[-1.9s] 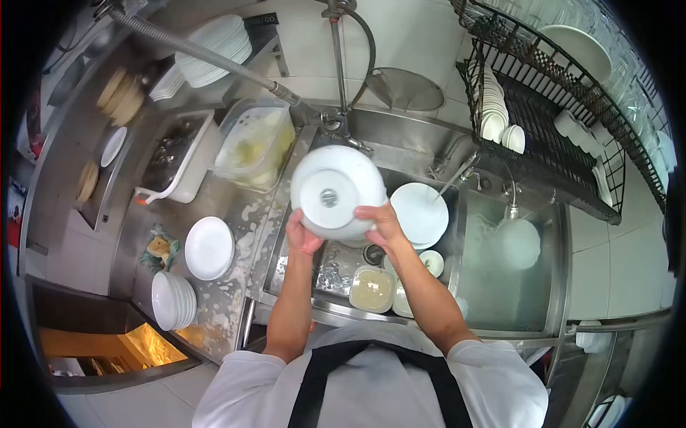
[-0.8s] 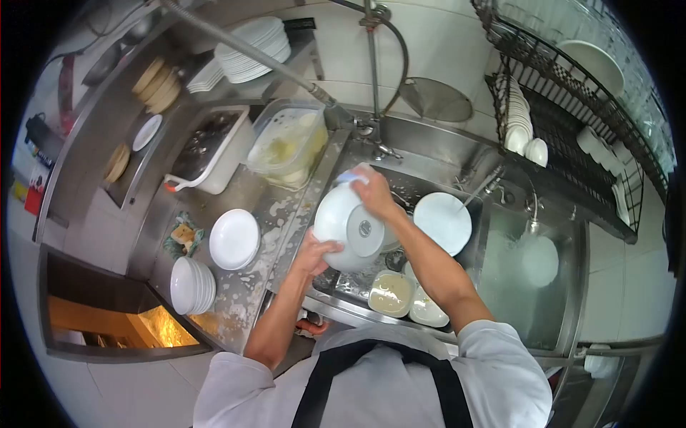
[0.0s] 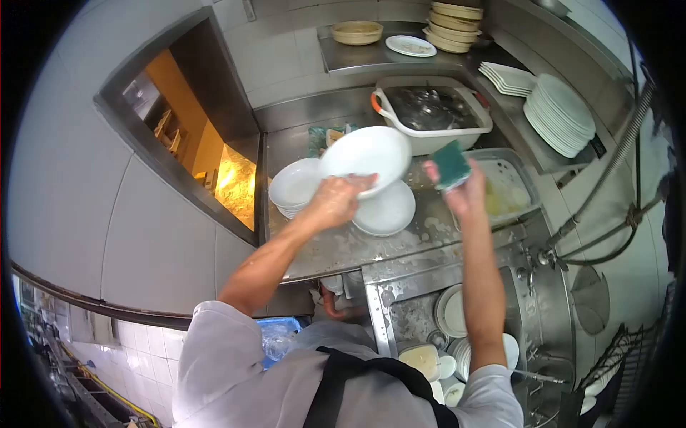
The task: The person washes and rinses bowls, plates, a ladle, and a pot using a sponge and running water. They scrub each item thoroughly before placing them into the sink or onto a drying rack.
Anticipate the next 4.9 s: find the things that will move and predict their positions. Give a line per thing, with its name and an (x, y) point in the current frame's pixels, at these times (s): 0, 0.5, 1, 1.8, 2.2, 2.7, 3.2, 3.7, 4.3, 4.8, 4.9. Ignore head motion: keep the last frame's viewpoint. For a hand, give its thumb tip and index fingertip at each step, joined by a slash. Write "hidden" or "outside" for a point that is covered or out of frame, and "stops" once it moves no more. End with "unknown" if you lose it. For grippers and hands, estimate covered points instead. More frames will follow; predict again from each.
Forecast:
white ceramic bowl: (366, 160) (301, 175) stops
white ceramic bowl: (458, 312) (458, 312) (458, 312) (458, 312) (463, 312) (478, 307) (480, 309) (464, 313) (484, 310) (473, 336) (478, 334)
blue and green sponge: (450, 165) (488, 200) (489, 187) (484, 344) (455, 407) (459, 408) (464, 414) (461, 409) (473, 382) (484, 326) (470, 320)
left hand: (352, 197)/(374, 179) (314, 192)/(312, 181) (312, 206)/(314, 192) (447, 313)/(447, 310) (453, 296)/(451, 293) (486, 309)/(484, 306) (521, 354)/(513, 361) (457, 297)/(455, 294) (480, 308)/(477, 298) (479, 317)/(474, 305) (479, 318)/(475, 304)
right hand: (463, 160)/(448, 155) (479, 198)/(484, 198) (486, 189)/(496, 184) (498, 345)/(489, 335) (465, 408)/(458, 402) (468, 410)/(462, 404) (471, 416)/(466, 410) (468, 410)/(463, 406) (480, 381)/(480, 376) (460, 334)/(470, 321) (456, 335)/(464, 320)

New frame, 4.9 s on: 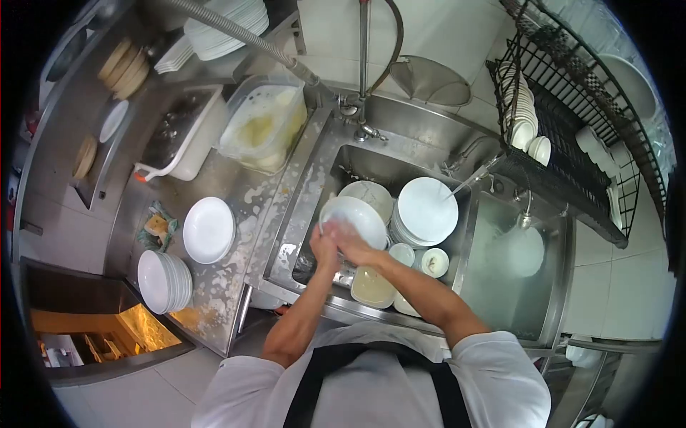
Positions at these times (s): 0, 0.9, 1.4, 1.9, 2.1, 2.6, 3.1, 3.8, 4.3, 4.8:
white ceramic bowl: (353, 227) (346, 181) (373, 212) (328, 210) (309, 230) (203, 208) (140, 285) (151, 282) stops
blue and green sponge: (337, 225) (348, 213) (357, 204) (359, 179) (305, 181) (239, 198) (263, 124) (318, 162) (426, 267) (433, 264)
left hand: (329, 219)/(319, 213) (331, 189)/(331, 172) (368, 226)/(369, 205) (336, 247)/(336, 228) (303, 244)/(303, 227) (201, 249)/(198, 219) (139, 299)/(132, 281) (278, 230)/(276, 226) (374, 218)/(377, 220) (365, 218)/(361, 225)
right hand: (338, 247)/(336, 228) (357, 223)/(359, 191) (361, 205)/(357, 185) (353, 180)/(346, 173) (319, 177)/(316, 164) (229, 169)/(217, 176) (256, 137)/(259, 126) (325, 151)/(321, 144) (436, 261)/(432, 257) (440, 262)/(435, 258)

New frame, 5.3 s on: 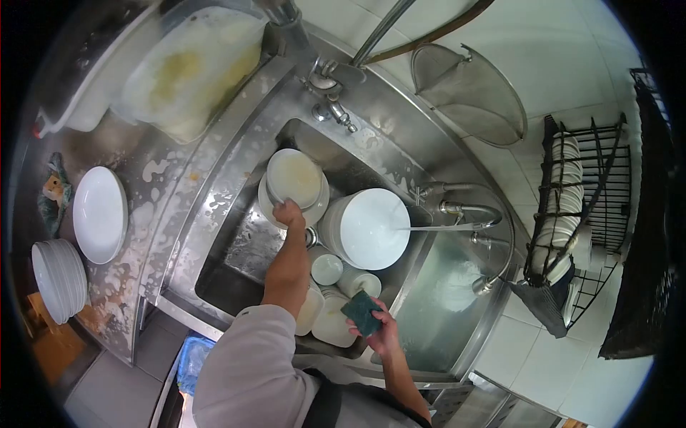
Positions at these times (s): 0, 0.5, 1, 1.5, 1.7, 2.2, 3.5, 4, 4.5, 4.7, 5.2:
white ceramic bowl: (294, 179) (281, 229) (282, 273) (265, 305) (272, 244) (297, 258) (38, 302) (45, 284) stops
white ceramic bowl: hidden (280, 214) (280, 214) (280, 214) (280, 214) (280, 214) (280, 214) (280, 214) (295, 191) (296, 191) (285, 242)
blue and green sponge: (362, 312) (264, 253) (289, 235) (271, 311) (271, 304) (273, 281) (178, 69) (179, 95) (351, 304) (368, 316) (264, 254)
left hand: (288, 201)/(285, 201) (256, 244)/(249, 233) (238, 286)/(242, 273) (183, 359)/(213, 316) (148, 348)/(211, 290) (283, 319)/(290, 286) unknown
right hand: (373, 313)/(367, 300) (276, 271)/(273, 247) (261, 278)/(262, 241) (281, 342)/(266, 311) (294, 315)/(298, 273) (301, 298)/(297, 265) (163, 89)/(170, 71) (182, 109)/(187, 73) (367, 310)/(365, 293) (379, 321)/(377, 307) (268, 274)/(270, 251)

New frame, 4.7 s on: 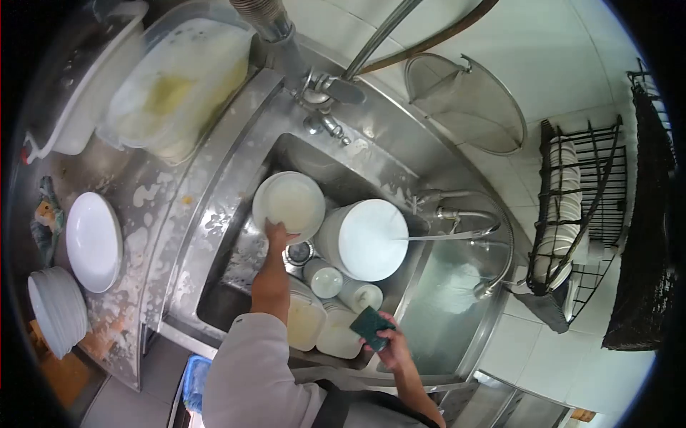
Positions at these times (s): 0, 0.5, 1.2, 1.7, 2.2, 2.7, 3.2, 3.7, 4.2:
white ceramic bowl: (290, 205) (285, 263) (255, 286) (259, 279) (251, 311) (284, 274) (299, 386) (65, 331) hidden
blue and green sponge: (372, 327) (263, 262) (263, 280) (277, 271) (292, 261) (296, 227) (300, 193) (177, 164) (175, 85)
left hand: (285, 222)/(273, 216) (255, 268)/(246, 252) (223, 290)/(222, 270) (233, 291)/(225, 263) (216, 305)/(219, 275) (173, 345)/(227, 282) (306, 404)/(316, 368) (101, 375)/(86, 347) (53, 352)/(42, 333)
right hand: (384, 332)/(380, 318) (271, 299)/(272, 276) (266, 338)/(255, 297) (255, 330)/(253, 290) (274, 343)/(263, 307) (309, 288)/(317, 258) (304, 250)/(307, 222) (138, 184)/(121, 178) (102, 317)/(103, 311)

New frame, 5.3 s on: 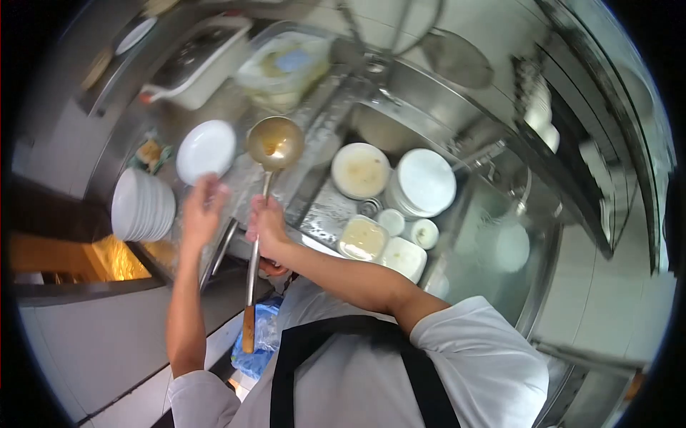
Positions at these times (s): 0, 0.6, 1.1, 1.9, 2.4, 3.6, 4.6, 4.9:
metal ladle with wooden handle: (259, 230) (444, 237) (449, 225) (449, 221) (435, 221) (408, 208) (429, 220) (436, 223)
left hand: (226, 190)/(217, 180) (457, 230)/(455, 232) (458, 216)/(459, 215) (457, 214)/(457, 221) (436, 226)/(444, 202) (396, 226)/(416, 200) (434, 216)/(433, 223) (442, 215)/(442, 220)
right hand: (254, 195)/(254, 202) (489, 257)/(490, 257) (496, 210)/(485, 205) (499, 219)/(487, 212) (483, 270)/(478, 267) (491, 245)/(492, 242) (492, 287)/(489, 286) (486, 241)/(479, 237)

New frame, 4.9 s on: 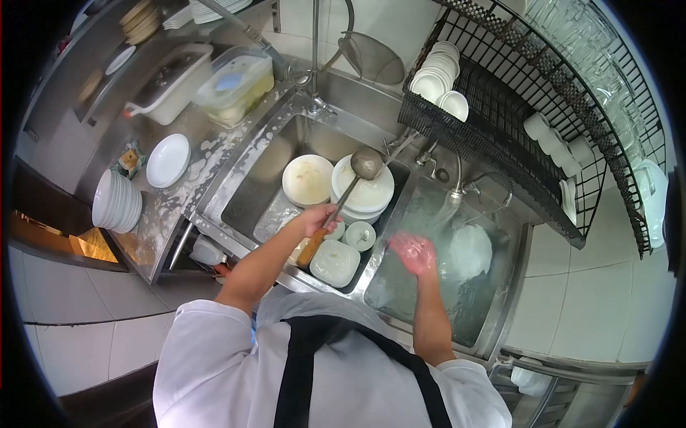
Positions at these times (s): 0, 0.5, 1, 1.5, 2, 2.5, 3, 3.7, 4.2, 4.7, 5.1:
blue and green sponge: (228, 82) (228, 82) (228, 82) (226, 83) (236, 71) (378, 185) (320, 171) (199, 150) (208, 147) (203, 137) (210, 137)
metal ladle with wooden handle: (337, 210) (338, 206) (326, 202) (287, 158) (300, 142) (349, 121) (278, 131) (144, 117) (141, 102) (149, 95) (133, 108)
left hand: (337, 200)/(340, 206) (339, 203)/(341, 208) (312, 192)/(318, 194) (265, 166)/(266, 163) (294, 153)/(295, 142) (364, 106)/(357, 112) (264, 96)/(269, 118) (131, 94)/(137, 106) (137, 84)/(140, 93) (153, 74)/(153, 85) (127, 91)/(129, 105)
right hand: (426, 241)/(418, 237) (445, 290)/(440, 290) (344, 188)/(343, 188) (228, 79)/(223, 68) (233, 68)/(238, 62) (372, 179)/(382, 174) (317, 174)/(322, 164) (196, 151)/(192, 141) (211, 145)/(205, 140) (201, 132)/(191, 127) (206, 132)/(204, 120)

